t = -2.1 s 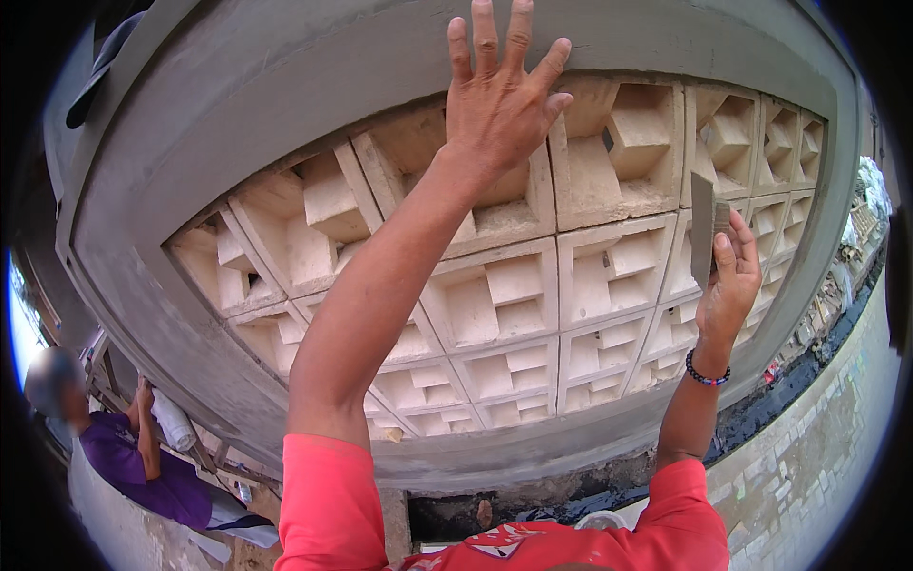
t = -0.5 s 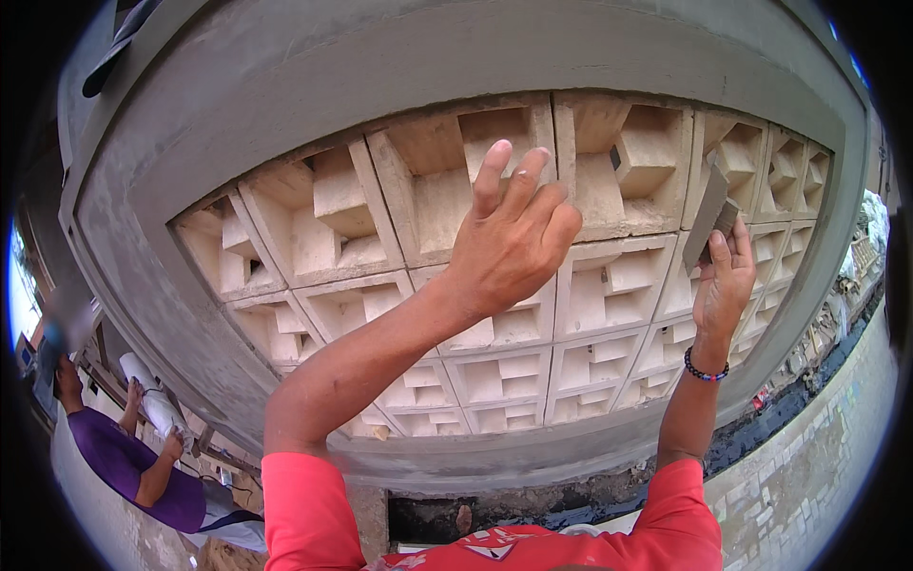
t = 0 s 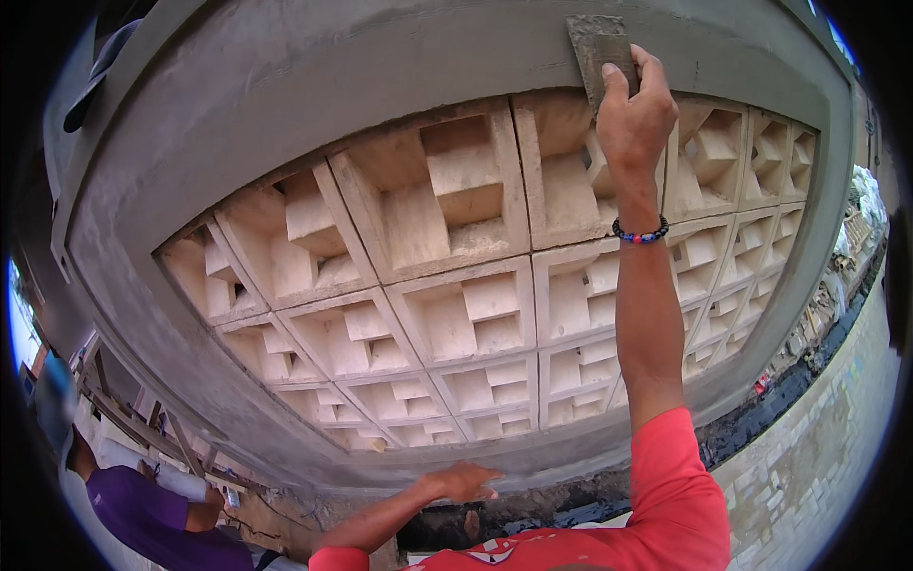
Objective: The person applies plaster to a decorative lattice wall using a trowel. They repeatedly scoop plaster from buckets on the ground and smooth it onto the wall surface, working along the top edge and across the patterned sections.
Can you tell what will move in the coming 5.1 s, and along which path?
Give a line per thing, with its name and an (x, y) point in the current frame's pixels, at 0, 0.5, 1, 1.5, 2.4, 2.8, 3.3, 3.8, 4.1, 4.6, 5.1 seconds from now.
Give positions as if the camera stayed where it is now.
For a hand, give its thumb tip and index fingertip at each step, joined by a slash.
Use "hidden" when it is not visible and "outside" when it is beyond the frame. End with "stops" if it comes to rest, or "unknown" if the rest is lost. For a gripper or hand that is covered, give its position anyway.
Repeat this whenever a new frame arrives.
small rectangular plastering trowel: (602, 60) (689, 53) (258, 275) (436, 463) (606, 552) (574, 569) outside outside (585, 551) (581, 544) (578, 546)
left hand: (498, 495)/(500, 474) (479, 529)/(476, 527) (436, 543)/(438, 544) outside outside outside outside outside outside outside outside
right hand: (609, 69)/(625, 51) (682, 60)/(698, 56) (296, 269)/(283, 237) (437, 452)/(431, 451) (604, 548)/(606, 542) outside (484, 569)/(484, 565) outside/(517, 570) (590, 555)/(589, 549) (583, 549)/(584, 544) (578, 550)/(581, 544)

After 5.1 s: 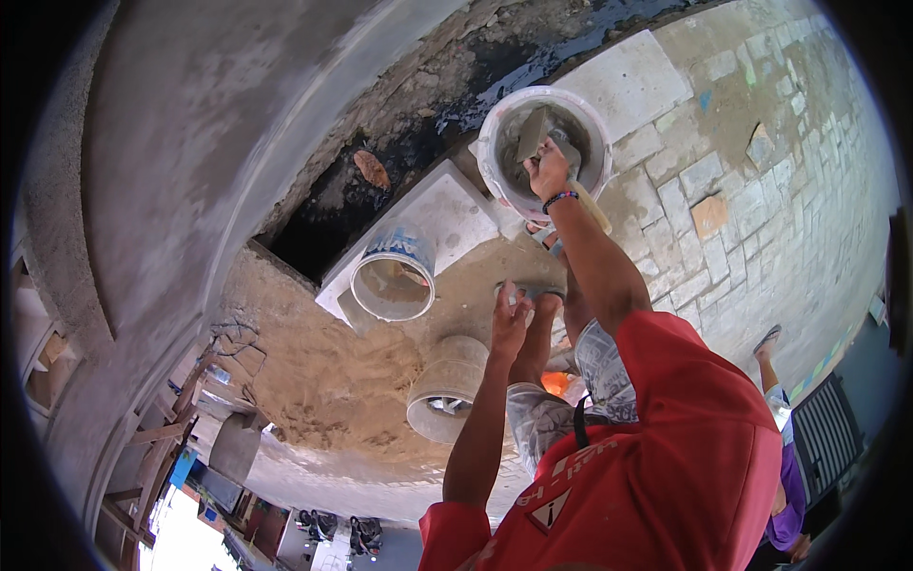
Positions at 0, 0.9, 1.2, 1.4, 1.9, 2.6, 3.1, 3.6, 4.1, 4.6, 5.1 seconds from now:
small rectangular plastering trowel: (534, 137) (527, 153) (554, 168) (577, 194) (470, 359) hidden hidden hidden hidden hidden hidden
left hand: (525, 300)/(506, 281) (524, 214)/(487, 182) (497, 292)/(469, 268) (489, 370)/(470, 355) (438, 373)/(430, 360) (95, 423)/(69, 417) unknown
right hand: (539, 146)/(539, 131) (537, 147)/(529, 144) (572, 159)/(556, 159) (604, 191)/(580, 191) (557, 363)/(490, 360) unknown

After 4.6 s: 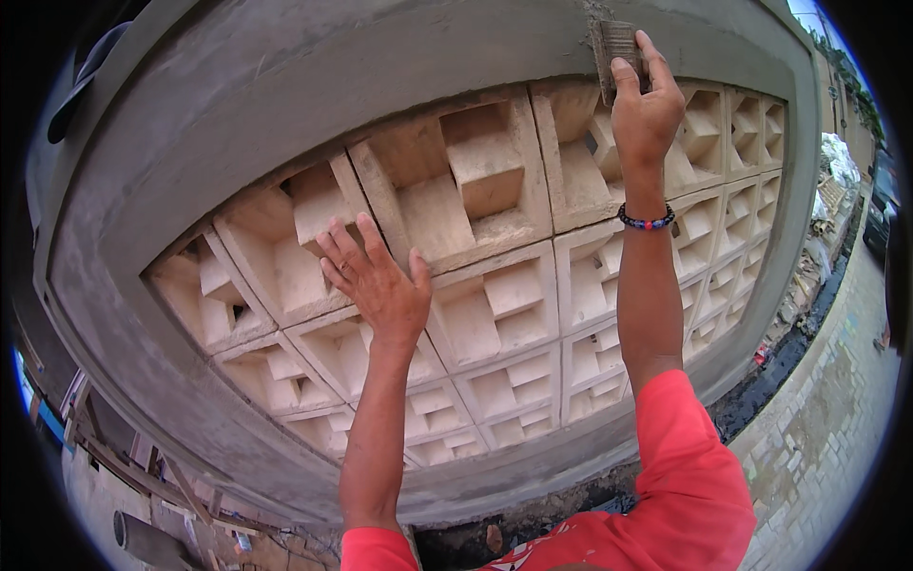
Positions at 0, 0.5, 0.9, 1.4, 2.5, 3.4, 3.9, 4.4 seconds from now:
small rectangular plastering trowel: (613, 54) (656, 46) (415, 78) (630, 27) (493, 35) (249, 201) (728, 97) (607, 67)
right hand: (612, 61)/(626, 35) (643, 51)/(660, 29) (439, 97)/(443, 52) (622, 36)/(639, 16) (505, 41)/(514, 5) (297, 187)/(283, 146) (739, 110)/(730, 92) (642, 83)/(647, 54)

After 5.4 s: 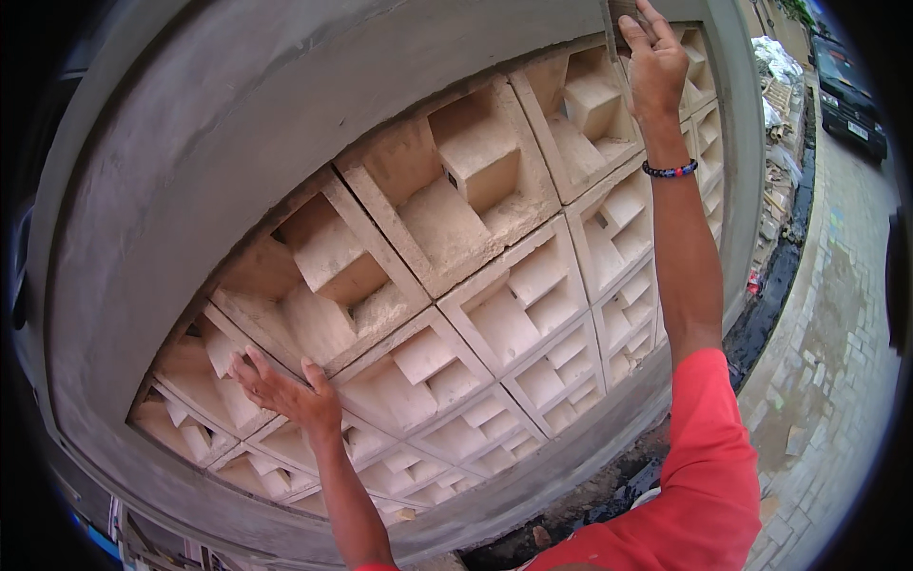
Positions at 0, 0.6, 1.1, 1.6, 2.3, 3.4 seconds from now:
small rectangular plastering trowel: (619, 23) (491, 44) (508, 23) (591, 96) (572, 52) (655, 56)
right hand: (624, 22)/outside (528, 57)/(522, 23) (524, 16)/outside (595, 112)/(602, 81) (582, 65)/(594, 55) (664, 64)/(663, 47)

